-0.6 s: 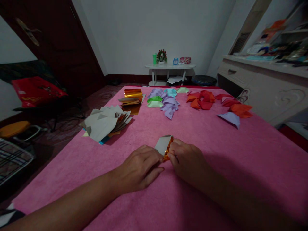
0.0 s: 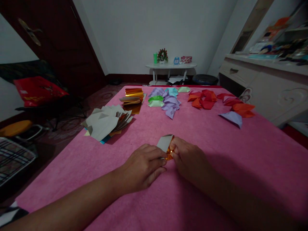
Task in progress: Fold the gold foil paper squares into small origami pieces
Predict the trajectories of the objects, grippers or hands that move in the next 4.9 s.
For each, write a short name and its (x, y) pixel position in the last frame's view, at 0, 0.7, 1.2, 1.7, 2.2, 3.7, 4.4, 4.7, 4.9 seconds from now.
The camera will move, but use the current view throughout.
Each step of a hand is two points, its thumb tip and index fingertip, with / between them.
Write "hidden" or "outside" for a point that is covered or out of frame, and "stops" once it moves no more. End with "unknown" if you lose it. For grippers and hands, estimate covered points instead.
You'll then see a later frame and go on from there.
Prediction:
left hand: (165, 170)/(169, 166) (160, 164)/(169, 159) (160, 167)/(168, 165) (160, 167)/(166, 165) (161, 164)/(165, 164) (159, 157)/(159, 157) (164, 160)/(166, 155) (165, 164)/(162, 158) (164, 164)/(161, 157)
right hand: (177, 151)/(173, 153) (175, 159)/(170, 162) (175, 156)/(177, 164) (174, 159)/(174, 163) (173, 160)/(173, 165) (174, 159)/(174, 166) (174, 159)/(171, 165) (175, 159)/(170, 163) (175, 158)/(169, 161)

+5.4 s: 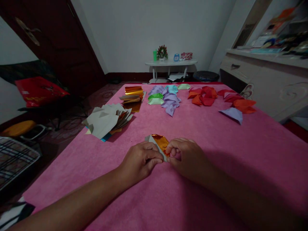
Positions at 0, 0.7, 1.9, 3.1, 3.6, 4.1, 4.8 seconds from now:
gold foil origami piece: (160, 145) (161, 145) (159, 144) (158, 147) (159, 147) (174, 147) (174, 143)
left hand: (161, 160)/(163, 164) (161, 156)/(157, 154) (160, 154)/(165, 155) (153, 138)/(154, 136) (152, 140)/(158, 142) (165, 154)/(165, 152) (166, 149)/(170, 148)
right hand: (175, 157)/(169, 155) (174, 157)/(171, 155) (169, 160)/(168, 164) (167, 158)/(165, 163) (166, 157)/(165, 165) (193, 150)/(185, 152) (187, 153)/(181, 150)

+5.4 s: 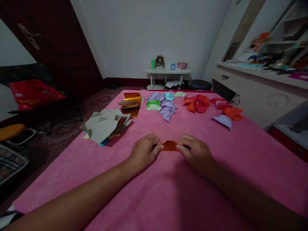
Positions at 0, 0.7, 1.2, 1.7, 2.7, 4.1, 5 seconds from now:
gold foil origami piece: (169, 146) (169, 145) (167, 142) (165, 143) (165, 144) (167, 140) (165, 138)
left hand: (162, 146)/(160, 151) (163, 145)/(158, 142) (165, 139)/(164, 142) (161, 138)/(159, 142) (165, 140)/(160, 145) (159, 139)/(165, 136) (159, 138)/(155, 140)
right hand: (178, 145)/(180, 151) (178, 145)/(179, 145) (172, 141)/(173, 143) (172, 142)/(172, 143) (171, 142)/(172, 145) (173, 140)/(173, 137) (174, 135)/(174, 139)

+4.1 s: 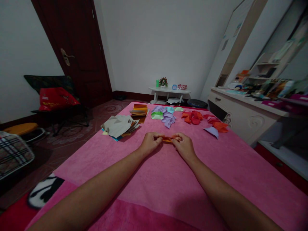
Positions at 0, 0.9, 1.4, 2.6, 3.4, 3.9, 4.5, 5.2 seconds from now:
gold foil origami piece: (167, 139) (166, 139) (166, 140) (167, 140) (168, 141) (169, 135) (168, 134) (204, 119)
left hand: (161, 138)/(166, 137) (162, 138)/(158, 141) (162, 136)/(159, 140) (162, 136)/(161, 142) (163, 137)/(160, 144) (160, 130)/(161, 139) (167, 139)/(166, 142) (167, 141)/(166, 144)
right hand: (172, 139)/(172, 138) (173, 136)/(173, 141) (174, 138)/(173, 142) (175, 138)/(174, 144) (175, 137)/(173, 145) (177, 134)/(178, 144) (174, 135)/(172, 145) (210, 121)/(211, 123)

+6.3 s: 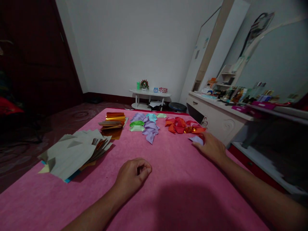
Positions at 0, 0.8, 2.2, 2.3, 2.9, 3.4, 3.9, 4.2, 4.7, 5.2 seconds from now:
lavender origami piece: (196, 140) (206, 144) stops
orange origami piece: (170, 124) (170, 124) (161, 123) stops
red origami piece: (180, 126) (180, 126) (180, 126) (180, 126) (174, 122) (177, 122) stops
right hand: (194, 141)/(199, 133) (207, 133)/(204, 131) (163, 132)/(159, 130) (169, 130)/(164, 127) (179, 124)/(177, 124) (170, 125)/(171, 124) (181, 126)/(177, 124) (171, 129)/(169, 125) (168, 127)/(166, 123) (194, 128)/(193, 124)

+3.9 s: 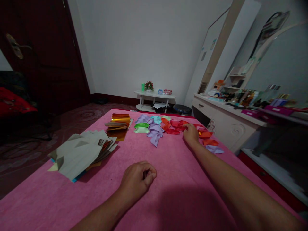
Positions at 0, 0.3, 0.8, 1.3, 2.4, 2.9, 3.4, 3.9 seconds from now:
gold foil origami piece: (201, 134) (201, 134) (201, 134) (201, 134) (183, 134) (186, 134) stops
gold foil sheet with gray back: hidden hidden hidden (80, 153) (80, 153) (80, 153) (81, 149) (158, 218)
left hand: (152, 174)/(154, 179) (152, 174)/(154, 178) (153, 175)/(154, 179) (153, 174)/(154, 178) (153, 175)/(155, 177) (144, 179)/(146, 167) (75, 171)/(87, 160) outside/(161, 220)
right hand: (187, 130)/(183, 127) (176, 132)/(175, 129) (173, 130)/(171, 126) (201, 132)/(199, 128) (179, 136)/(180, 132) (155, 166)/(152, 167) (157, 166)/(153, 168) (155, 209)/(147, 203)

